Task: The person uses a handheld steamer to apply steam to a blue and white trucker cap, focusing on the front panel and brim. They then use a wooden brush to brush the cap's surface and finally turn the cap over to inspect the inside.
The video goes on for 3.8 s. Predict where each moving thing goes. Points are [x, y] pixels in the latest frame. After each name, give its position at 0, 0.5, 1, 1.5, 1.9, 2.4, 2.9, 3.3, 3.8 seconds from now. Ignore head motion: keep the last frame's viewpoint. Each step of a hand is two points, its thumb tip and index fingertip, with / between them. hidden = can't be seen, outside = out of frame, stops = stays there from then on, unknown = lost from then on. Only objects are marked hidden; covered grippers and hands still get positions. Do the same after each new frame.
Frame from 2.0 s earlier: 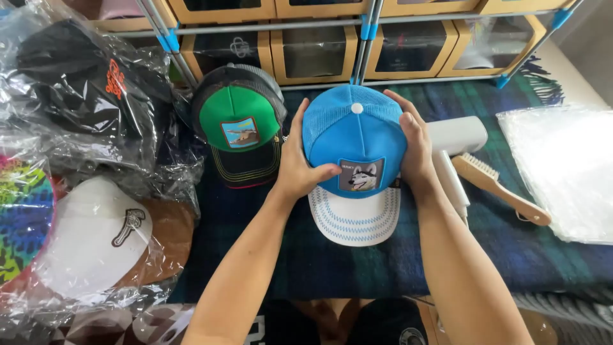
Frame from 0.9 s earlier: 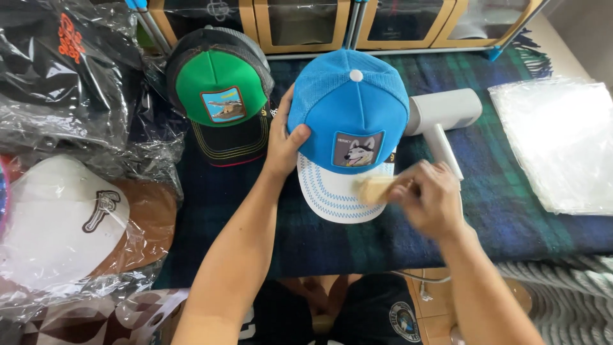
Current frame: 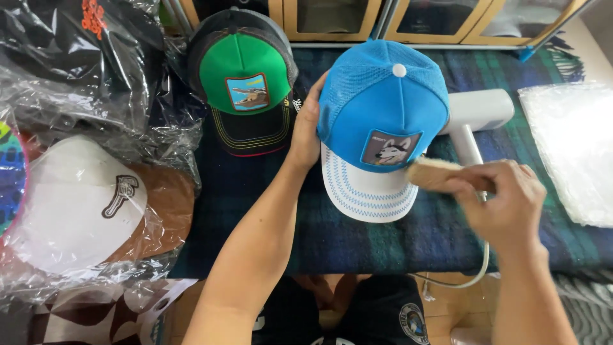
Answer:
blue and white trucker cap: [381, 127] [381, 123] [380, 130] [381, 128] [383, 130] [383, 130] [385, 131] [383, 132] [385, 138]
wooden brush: [450, 178] [355, 168] [436, 116] [467, 110] [459, 86] [463, 67] [415, 42] [420, 22] [318, 70]
left hand: [315, 102]/[333, 71] [304, 95]/[334, 72] [326, 109]/[334, 72] [328, 108]/[335, 72] [331, 115]/[335, 72] [334, 116]/[338, 73] [334, 118]/[337, 75] [295, 94]/[340, 74] [268, 91]/[346, 76]
right hand: [447, 179]/[467, 171] [356, 175]/[377, 172] [450, 118]/[469, 118] [493, 107]/[480, 122] [481, 83]/[478, 90] [487, 50]/[477, 70] [416, 24]/[429, 35] outside/[443, 24] [303, 85]/[361, 53]

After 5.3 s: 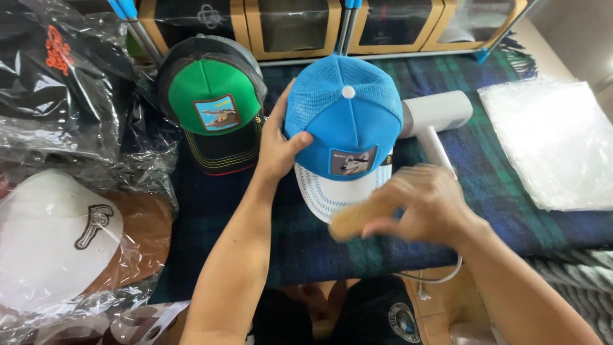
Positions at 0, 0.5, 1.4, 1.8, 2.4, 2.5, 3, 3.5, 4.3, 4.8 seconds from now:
wooden brush: [362, 217] [420, 153] [480, 141] [486, 158] stops
white handheld steamer: [433, 118] [433, 118] [433, 118] [433, 118] [430, 118] [429, 121] [502, 133] [437, 211] [428, 234] [287, 228]
left hand: [312, 140]/[294, 80] [313, 134]/[298, 77] [306, 133]/[301, 83] [307, 132]/[297, 83] [298, 132]/[296, 85] [298, 132]/[296, 83] [294, 131]/[296, 87] [296, 129]/[295, 88] [300, 126]/[296, 85] [302, 126]/[300, 86]
right hand: [361, 233]/[376, 204] [417, 166]/[435, 142] [486, 145]/[495, 133] [395, 98]/[375, 61] [418, 142]/[451, 142] [412, 163]/[438, 158] [479, 195]/[465, 155] [417, 268]/[413, 238] [420, 285]/[412, 260] [304, 279]/[310, 257]

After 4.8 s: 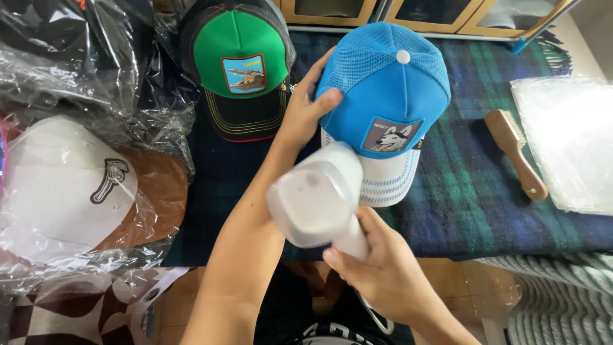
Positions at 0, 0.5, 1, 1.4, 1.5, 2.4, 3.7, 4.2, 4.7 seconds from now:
white handheld steamer: [321, 196] [363, 230] [292, 179] [394, 220] [433, 211] [464, 207] [498, 159] [531, 120] [547, 55]
left hand: [338, 93]/[336, 50] [331, 84]/[335, 50] [331, 84]/[336, 53] [324, 83]/[331, 53] [325, 84]/[331, 53] [328, 85]/[336, 55] stops
right hand: [326, 251]/[332, 230] [369, 285]/[372, 245] [304, 238]/[314, 205] [398, 281]/[397, 297] [428, 263]/[409, 259] [480, 251]/[443, 230] [466, 217]/[464, 183] [529, 184]/[488, 163] [570, 118]/[502, 112]

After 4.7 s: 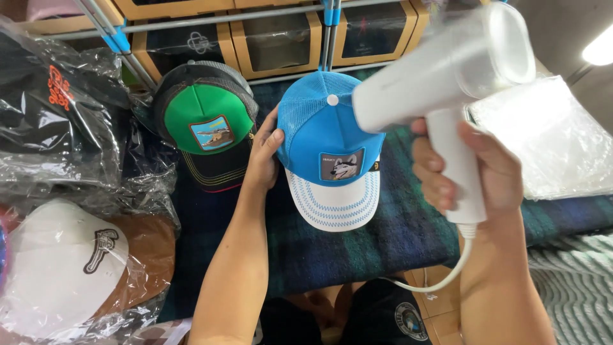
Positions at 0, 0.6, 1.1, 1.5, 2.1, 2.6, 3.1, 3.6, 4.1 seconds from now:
blue and white trucker cap: [330, 149] [329, 149] [322, 166] [330, 143] [322, 164] [329, 152] [328, 152] [330, 153] [332, 155]
white handheld steamer: [443, 79] [451, 89] [302, 124] [263, 207] [296, 117] [412, 36] [436, 108] [407, 33] [348, 28]
left hand: [282, 131]/[285, 103] [279, 132]/[283, 101] [282, 134]/[286, 110] [242, 114]/[283, 98] [259, 117]/[294, 107] [254, 122]/[285, 101] [250, 122]/[283, 99] [253, 123]/[284, 101] [257, 125]/[286, 102]
right hand: [463, 131]/[415, 133] [486, 128]/[446, 131] [324, 191]/[316, 188] [270, 255]/[290, 241] [316, 177]/[323, 185] [454, 49]/[406, 77] [468, 128]/[432, 122] [452, 41]/[405, 75] [384, 7]/[356, 62]

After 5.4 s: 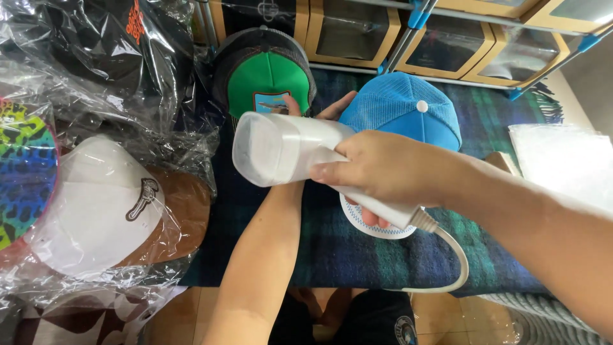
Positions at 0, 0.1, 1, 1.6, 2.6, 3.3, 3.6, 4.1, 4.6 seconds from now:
blue and white trucker cap: [400, 127] [397, 112] [386, 157] [381, 153] stops
white handheld steamer: [297, 149] [300, 122] [528, 78] [498, 165] [475, 212] [477, 206] [475, 211] [500, 148] [477, 213]
left hand: [292, 97]/[346, 87] [289, 96]/[342, 84] [290, 99]/[354, 95] [339, 142]/[349, 93] [343, 135]/[351, 94] stops
right hand: [310, 169]/[349, 194] [333, 147]/[352, 182] [518, 127]/[498, 119] [482, 212]/[465, 189] [427, 241]/[430, 229] [428, 237]/[434, 227] [428, 242]/[431, 232] [455, 200]/[457, 207] [450, 252]/[449, 242]

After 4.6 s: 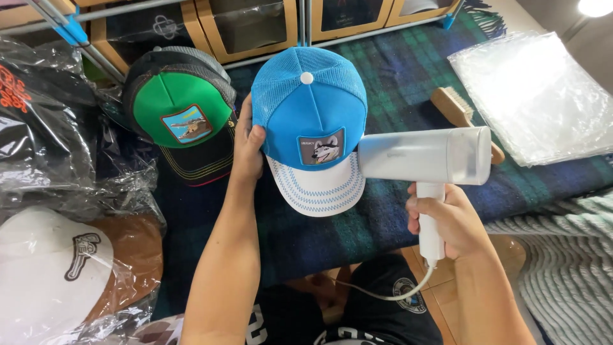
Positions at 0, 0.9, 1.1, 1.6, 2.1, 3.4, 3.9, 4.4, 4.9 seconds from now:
blue and white trucker cap: [310, 130] [316, 126] [315, 125] [316, 126] [318, 126] [316, 130] [317, 126] [318, 124] [323, 119]
white handheld steamer: [425, 158] [413, 195] [405, 193] [343, 220] [320, 229] [426, 160] [413, 180] [395, 195] [293, 204]
left hand: [260, 128]/[259, 84] [263, 125]/[261, 83] [262, 123]/[261, 81] [266, 122]/[262, 80] [260, 119]/[263, 82] [264, 120]/[263, 82] [262, 119]/[265, 82] [264, 118]/[265, 80] [259, 111]/[266, 78]
right hand: [410, 205]/[408, 196] [404, 238]/[407, 253] [390, 241]/[404, 262] [368, 262]/[381, 241] [349, 265]/[366, 239] [395, 192]/[398, 183] [380, 207]/[378, 186] [369, 221]/[371, 218] [326, 222]/[324, 206]

